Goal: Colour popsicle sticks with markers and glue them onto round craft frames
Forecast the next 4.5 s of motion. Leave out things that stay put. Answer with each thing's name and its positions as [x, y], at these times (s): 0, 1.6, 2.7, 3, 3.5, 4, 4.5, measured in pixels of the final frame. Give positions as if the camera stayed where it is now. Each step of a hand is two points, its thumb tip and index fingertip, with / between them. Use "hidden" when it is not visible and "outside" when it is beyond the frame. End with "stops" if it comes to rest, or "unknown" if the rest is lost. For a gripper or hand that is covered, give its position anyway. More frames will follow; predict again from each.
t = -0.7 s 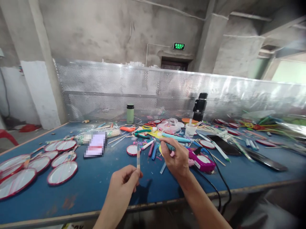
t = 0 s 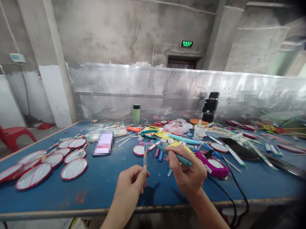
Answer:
teal marker: [177, 156] hidden [167, 159] stops

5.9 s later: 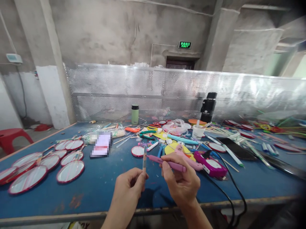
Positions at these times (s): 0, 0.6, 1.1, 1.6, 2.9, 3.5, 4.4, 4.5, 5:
pink marker: [167, 163] [165, 163] [167, 164] [168, 165] [172, 135] hidden hidden hidden hidden
right hand: [165, 162]/[162, 160] [164, 162]/[161, 160] [165, 162]/[163, 161] [164, 163]/[162, 163] [167, 135]/[164, 133] [158, 144]/[158, 145] [163, 137]/[163, 139] [162, 138]/[162, 140] [160, 141]/[159, 144]

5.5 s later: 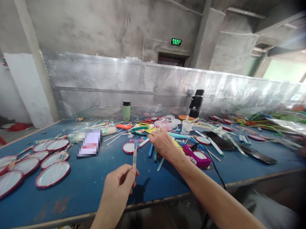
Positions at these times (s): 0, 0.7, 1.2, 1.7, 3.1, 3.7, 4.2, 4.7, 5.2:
blue marker: [151, 151] [151, 151] [152, 148] [153, 145] [157, 156] [164, 153] [158, 147] [155, 148] [152, 148]
right hand: [152, 139]/[152, 141] [149, 147]/[149, 149] [147, 151]/[145, 153] [151, 145]/[150, 145] [158, 155]/[155, 155] [164, 153]/[162, 149] [158, 144]/[157, 144] unknown

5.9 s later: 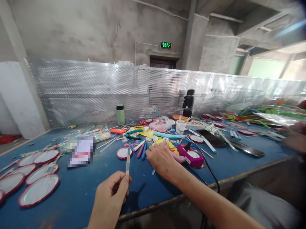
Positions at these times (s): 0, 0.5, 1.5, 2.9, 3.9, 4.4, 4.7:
left hand: [131, 175]/[130, 185] [132, 175]/[132, 185] [131, 174]/[132, 184] [128, 172]/[129, 178] [130, 170]/[131, 181] [133, 172]/[131, 186] [133, 172]/[130, 187]
right hand: [149, 156]/[149, 159] [142, 160]/[144, 159] [145, 135]/[144, 138] [144, 156]/[144, 161] [128, 168]/[127, 175] [131, 169]/[133, 175] [132, 169]/[133, 175]

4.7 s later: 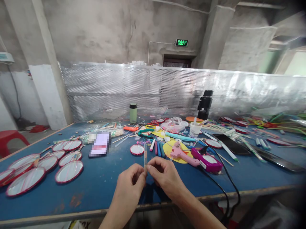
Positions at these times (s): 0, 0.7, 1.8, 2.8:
left hand: [147, 169]/[144, 182] [146, 169]/[143, 181] [135, 157]/[133, 162] [139, 157]/[136, 137]
right hand: [146, 166]/[146, 172] [146, 167]/[146, 173] [150, 163]/[153, 172] [150, 163]/[152, 170]

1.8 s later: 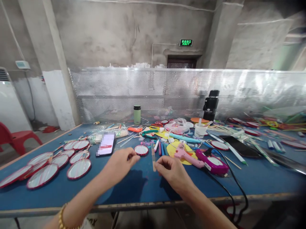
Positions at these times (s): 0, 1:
left hand: [139, 157]/[137, 162] [143, 158]/[140, 138]

